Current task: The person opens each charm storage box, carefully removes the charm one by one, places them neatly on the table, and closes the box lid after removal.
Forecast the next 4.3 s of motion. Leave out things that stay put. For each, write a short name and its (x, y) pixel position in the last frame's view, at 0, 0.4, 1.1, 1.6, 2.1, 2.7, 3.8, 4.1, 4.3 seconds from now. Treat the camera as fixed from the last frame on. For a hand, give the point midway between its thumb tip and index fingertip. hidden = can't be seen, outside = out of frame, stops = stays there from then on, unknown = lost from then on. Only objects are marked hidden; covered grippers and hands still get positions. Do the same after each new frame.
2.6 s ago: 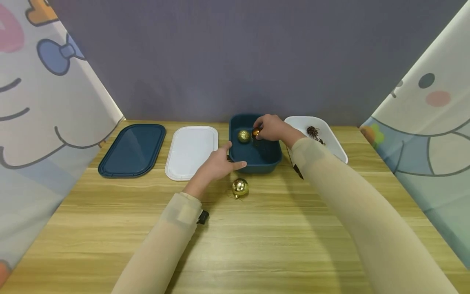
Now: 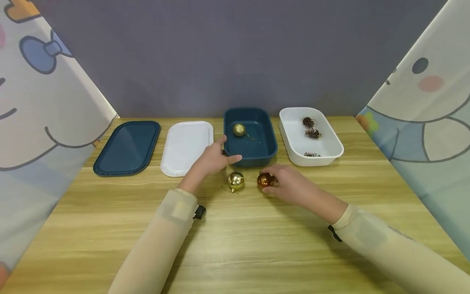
right hand: (263, 184) (265, 183) (265, 181) (267, 181) (264, 182) (263, 183) (266, 176) (262, 146) unknown

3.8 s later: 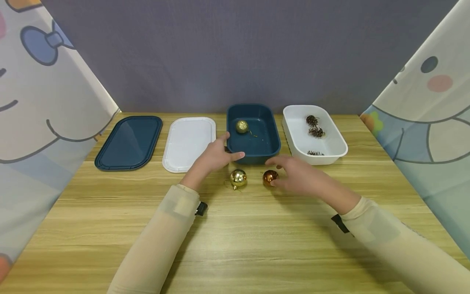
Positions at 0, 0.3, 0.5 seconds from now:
right hand: (270, 174) (266, 144) unknown

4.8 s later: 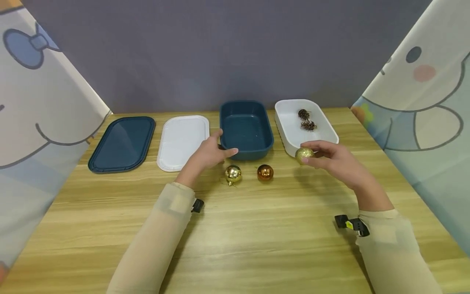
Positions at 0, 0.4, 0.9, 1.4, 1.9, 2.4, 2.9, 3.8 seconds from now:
glittery gold ball ornament: (304, 155) (308, 165) (305, 169) (305, 169) (299, 170) stops
right hand: (303, 154) (309, 163) (306, 167) (306, 169) (306, 171) (305, 170) (309, 153) unknown

